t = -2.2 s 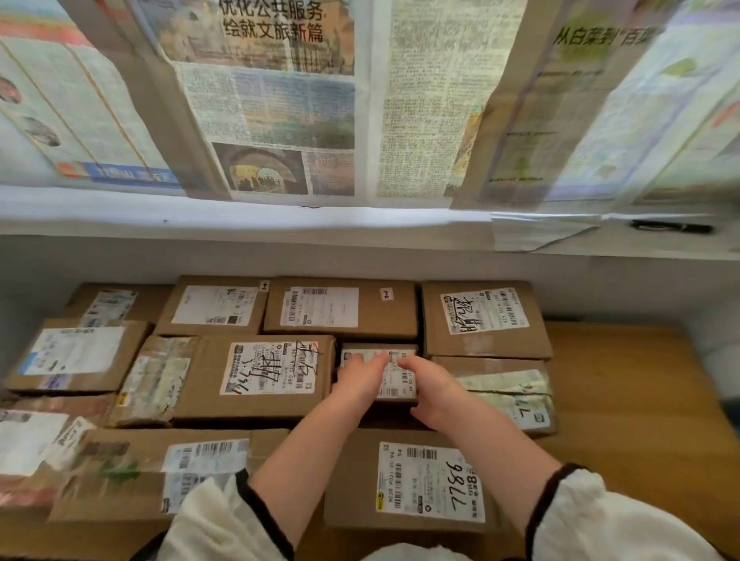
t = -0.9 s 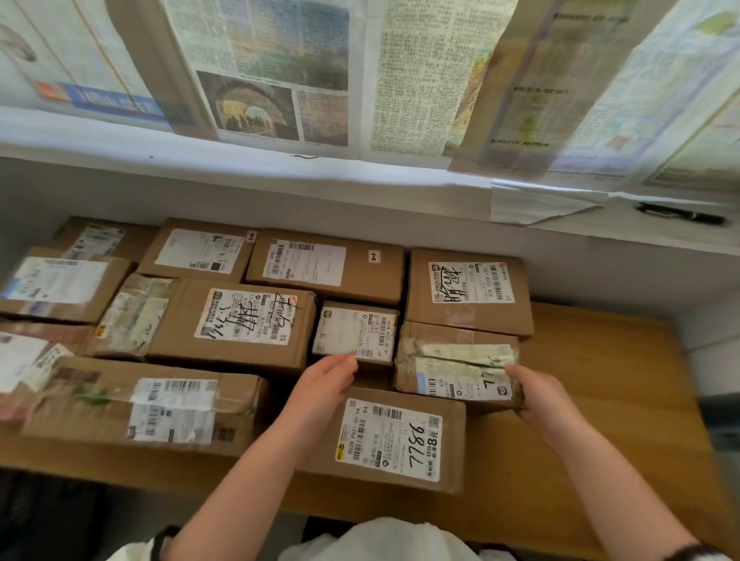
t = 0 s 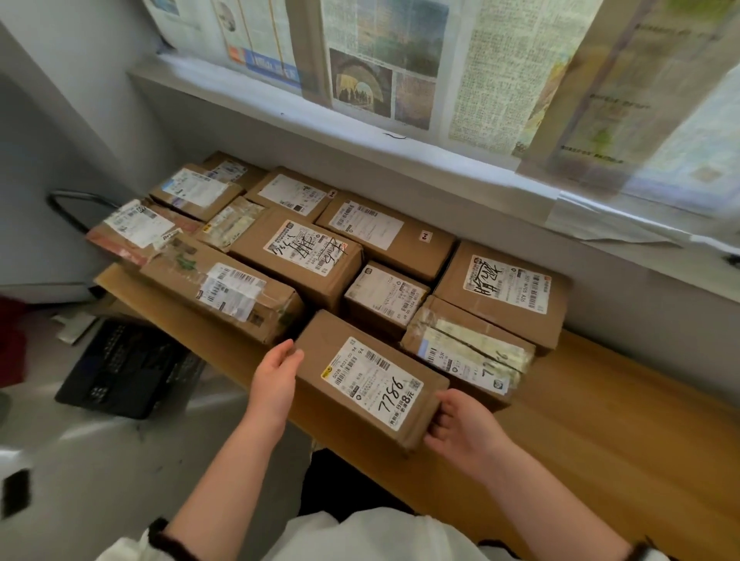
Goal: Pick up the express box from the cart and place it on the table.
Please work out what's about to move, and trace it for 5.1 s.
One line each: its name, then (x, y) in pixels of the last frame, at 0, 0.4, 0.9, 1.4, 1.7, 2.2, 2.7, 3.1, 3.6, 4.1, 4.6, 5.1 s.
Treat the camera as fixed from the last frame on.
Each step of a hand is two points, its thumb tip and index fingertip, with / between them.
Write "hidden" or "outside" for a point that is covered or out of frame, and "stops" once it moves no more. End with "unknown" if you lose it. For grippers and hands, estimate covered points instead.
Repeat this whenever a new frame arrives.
oblong cardboard box with yellow-cornered 7786 label: (365, 379) (354, 372) (352, 366) (342, 353) stops
cardboard box with red-lettered tape: hidden hidden (129, 295) (129, 295) (129, 295) (129, 295) (129, 295) (129, 278) (158, 290) (42, 250) outside outside
left hand: (296, 348)/(289, 336) (276, 358)/(265, 353) (275, 355)/(271, 350) (203, 331)/(181, 278) outside outside outside (93, 283)/(91, 283) (124, 295)/(128, 291) outside outside outside
right hand: (427, 396)/(420, 394) (420, 387)/(411, 383) (419, 386)/(411, 383) (308, 341)/(326, 277) (72, 355)/(73, 290) outside (30, 268)/(43, 256) (139, 284)/(150, 286) (157, 289)/(155, 292) (48, 251)/(45, 243) outside outside

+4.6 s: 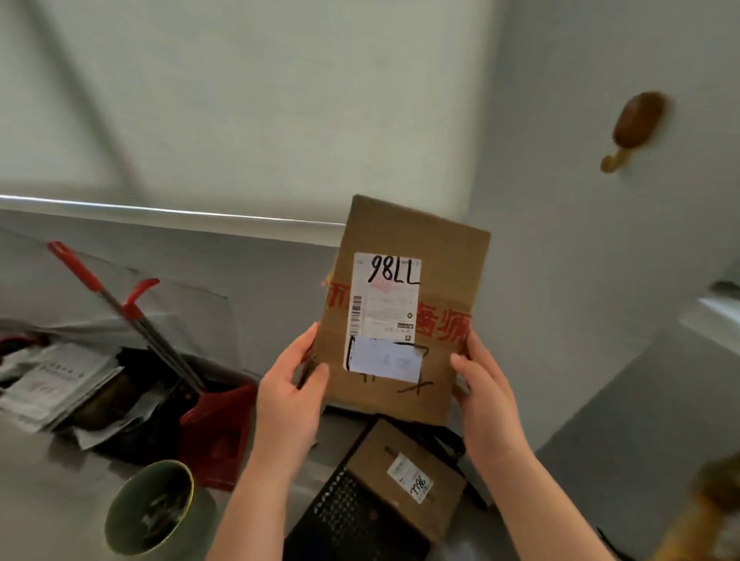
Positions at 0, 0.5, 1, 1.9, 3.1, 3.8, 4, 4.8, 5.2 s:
cardboard box with red-lettered tape: (400, 310) (532, 307) outside hidden hidden hidden hidden hidden hidden
left hand: (324, 362)/(321, 321) (430, 371)/(429, 315) unknown
right hand: (451, 358)/(458, 320) (591, 387)/(597, 332) outside unknown

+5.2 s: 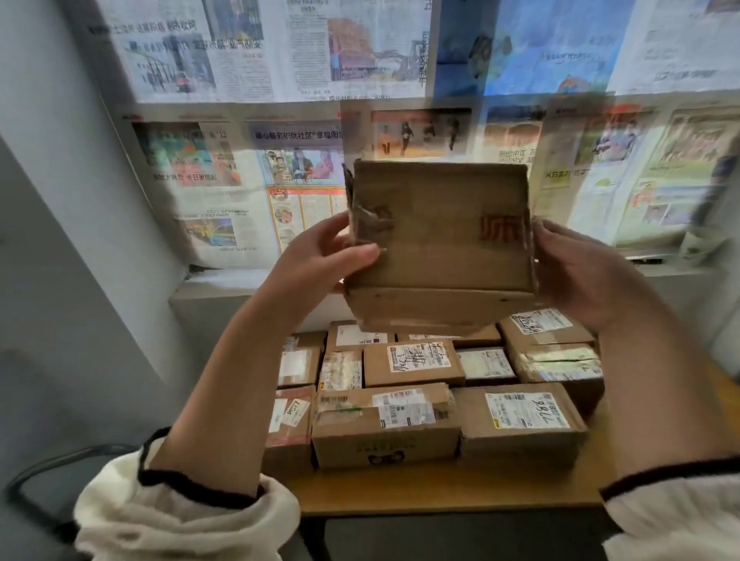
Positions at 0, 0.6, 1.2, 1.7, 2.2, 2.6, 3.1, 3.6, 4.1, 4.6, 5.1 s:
cardboard box with red-lettered tape: (441, 243) (467, 284) (571, 270) (710, 280) (682, 345) (660, 344) (678, 341) (678, 344) (680, 331) (645, 326) (636, 321)
left hand: (379, 250)/(380, 221) (422, 273)/(421, 266) (534, 281)/(524, 269) (670, 300)/(672, 281) (654, 355)/(626, 341) (642, 359)/(613, 344) (646, 345)/(617, 322) (699, 364)/(672, 380) (635, 328)/(630, 331) (630, 348)/(620, 355) (624, 343)/(618, 348)
right hand: (524, 225)/(497, 222) (540, 255)/(513, 265) (624, 280)/(618, 272) outside (717, 353)/(702, 342) (696, 352)/(684, 343) (714, 347)/(715, 346) (674, 316)/(675, 315) (722, 341)/(728, 348) (701, 339)/(697, 331) (687, 327)/(681, 320)

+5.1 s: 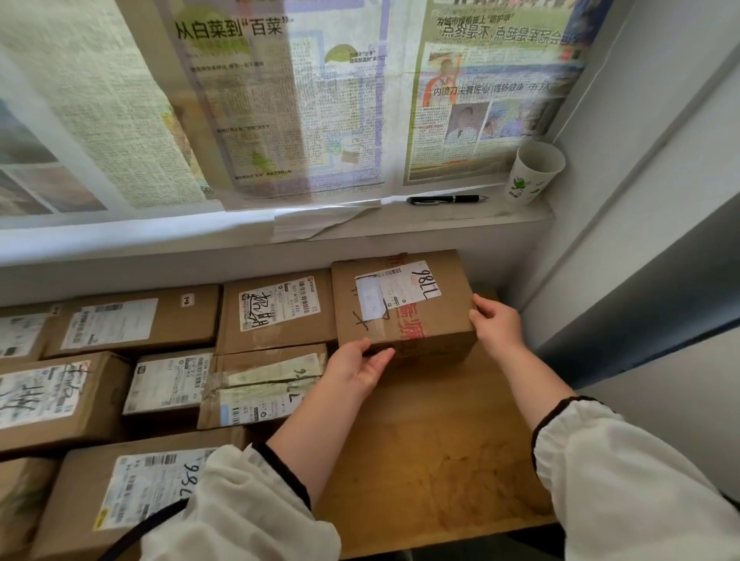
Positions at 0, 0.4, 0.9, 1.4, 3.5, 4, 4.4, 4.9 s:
left hand: (372, 343)/(375, 342) (390, 367)/(389, 367) (244, 423)/(207, 362) outside outside outside outside unknown
right hand: (471, 309)/(475, 293) (513, 306)/(510, 294) (346, 388)/(357, 325) outside outside outside outside outside

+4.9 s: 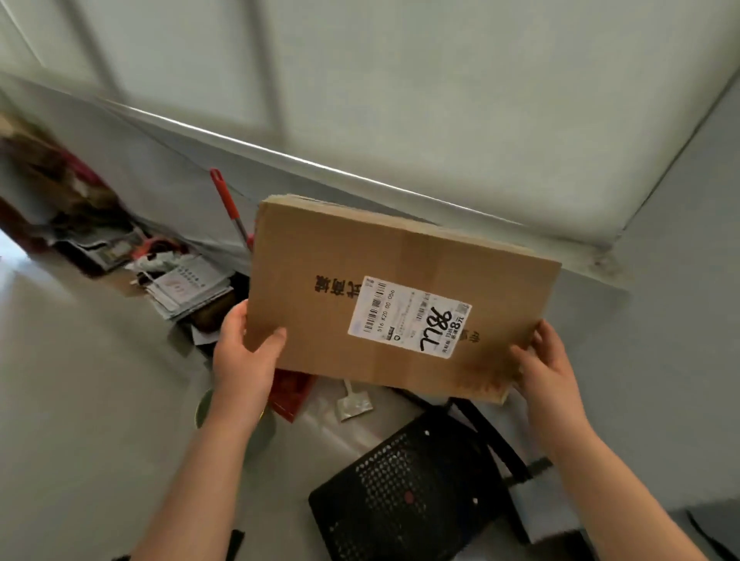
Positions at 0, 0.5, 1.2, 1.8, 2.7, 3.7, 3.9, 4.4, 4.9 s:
large flat cardboard box with brown tape: (399, 303) (442, 231) (525, 183) (454, 230) (434, 267) (437, 310) (426, 319) (461, 333) (468, 347)
left hand: (278, 324)/(260, 293) (273, 287)/(248, 254) (303, 251)/(288, 217) (301, 290)/(305, 277) (239, 280)/(252, 255) (154, 252)/(227, 236) (213, 283)/(252, 276) (259, 270)/(273, 234) (293, 297)/(308, 250)
right hand: (510, 346)/(528, 312) (571, 294)/(594, 257) (634, 253)/(669, 214) (644, 241)/(650, 179) (587, 266)/(564, 262) (612, 314)/(588, 275) (632, 314)/(584, 267) (609, 307)/(565, 309) (581, 341)/(550, 340)

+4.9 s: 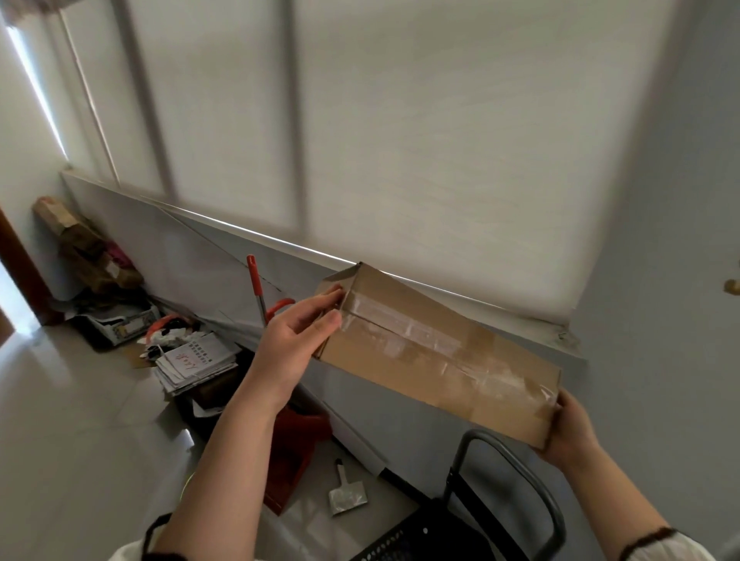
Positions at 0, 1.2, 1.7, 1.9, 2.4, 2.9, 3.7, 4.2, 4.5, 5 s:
large flat cardboard box with brown tape: (442, 356) (395, 353) (412, 371) (459, 370) outside hidden hidden hidden hidden hidden
left hand: (337, 314)/(346, 290) (278, 370)/(283, 366) (301, 388)/(305, 380) (347, 372)/(350, 366) (548, 415)/(555, 409) unknown
right hand: (540, 386)/(514, 383) (508, 325)/(501, 323) (520, 360)/(517, 344) (581, 379)/(580, 358) outside unknown

